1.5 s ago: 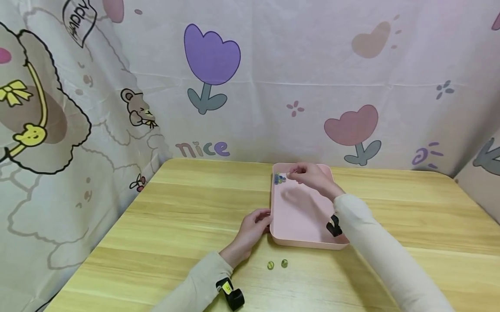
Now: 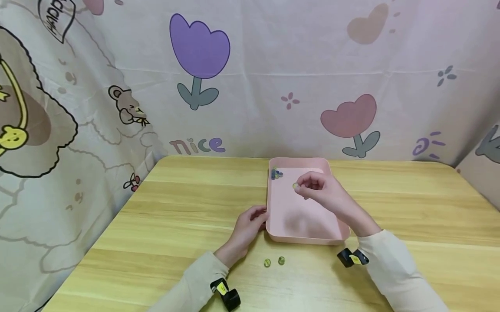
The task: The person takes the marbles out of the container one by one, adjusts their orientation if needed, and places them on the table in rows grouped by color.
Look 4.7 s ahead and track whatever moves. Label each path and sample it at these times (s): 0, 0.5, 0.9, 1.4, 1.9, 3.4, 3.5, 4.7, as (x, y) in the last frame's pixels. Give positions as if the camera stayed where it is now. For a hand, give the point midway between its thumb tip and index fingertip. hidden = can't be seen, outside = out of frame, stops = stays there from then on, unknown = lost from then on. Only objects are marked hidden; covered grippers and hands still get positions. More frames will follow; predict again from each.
yellow-green glass marble: (295, 186) (296, 201) (298, 211) (297, 218) (294, 235) (295, 263) (296, 262) (298, 260)
right hand: (293, 190) (293, 205) (294, 216) (294, 224) (290, 240) (292, 269) stops

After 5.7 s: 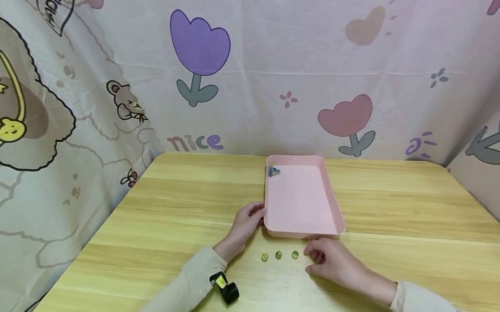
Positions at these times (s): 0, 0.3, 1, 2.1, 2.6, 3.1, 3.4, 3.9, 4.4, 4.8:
right hand: (302, 268) (304, 270) (308, 230) (306, 177) (291, 165) (282, 168) (277, 170) (274, 173) stops

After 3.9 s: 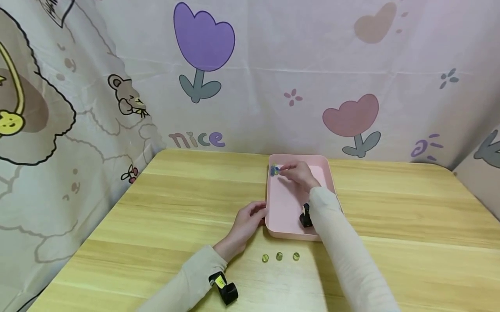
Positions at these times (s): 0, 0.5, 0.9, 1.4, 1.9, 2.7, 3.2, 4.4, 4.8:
yellow-green glass marble: (277, 172) (277, 172) (277, 172) (276, 174) (275, 174) (277, 158) (282, 153) (287, 162) (292, 168)
right hand: (277, 173) (274, 172) (274, 173) (273, 176) (273, 176) (273, 161) (278, 154) (282, 165) (288, 171)

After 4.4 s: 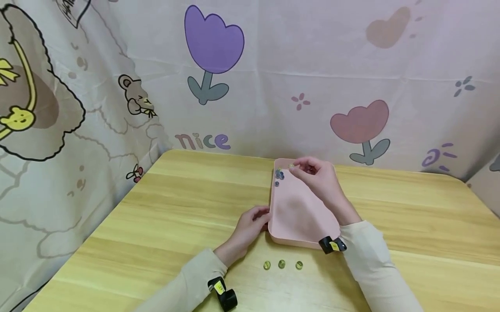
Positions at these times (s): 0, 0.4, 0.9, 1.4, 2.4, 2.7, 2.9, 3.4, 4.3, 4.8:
yellow-green glass marble: (292, 166) (298, 172) (314, 183) (318, 201) (317, 212) (318, 214) (319, 219) (323, 230) (321, 248) (320, 261)
right hand: (288, 169) (293, 175) (309, 187) (313, 205) (312, 216) (313, 217) (314, 223) (319, 233) (318, 252) (316, 265)

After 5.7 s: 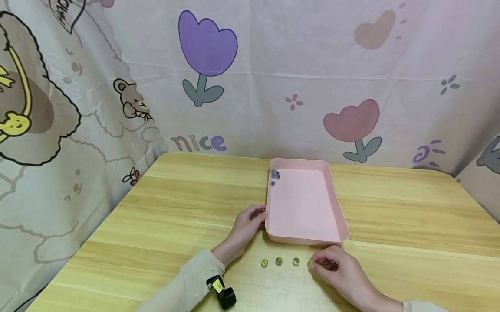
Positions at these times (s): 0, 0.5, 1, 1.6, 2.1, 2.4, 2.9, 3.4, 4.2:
right hand: (306, 268) (305, 269) (306, 270) (312, 273) (322, 274) (324, 272) (319, 216) (290, 167) (273, 167)

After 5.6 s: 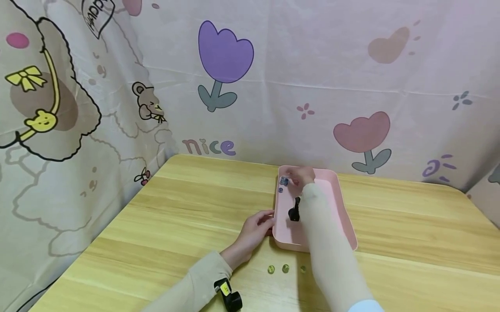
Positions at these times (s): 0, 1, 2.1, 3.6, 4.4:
yellow-green glass marble: (284, 174) (287, 164) (303, 163) (325, 172) (321, 181)
right hand: (285, 171) (284, 165) (299, 164) (322, 174) (317, 183)

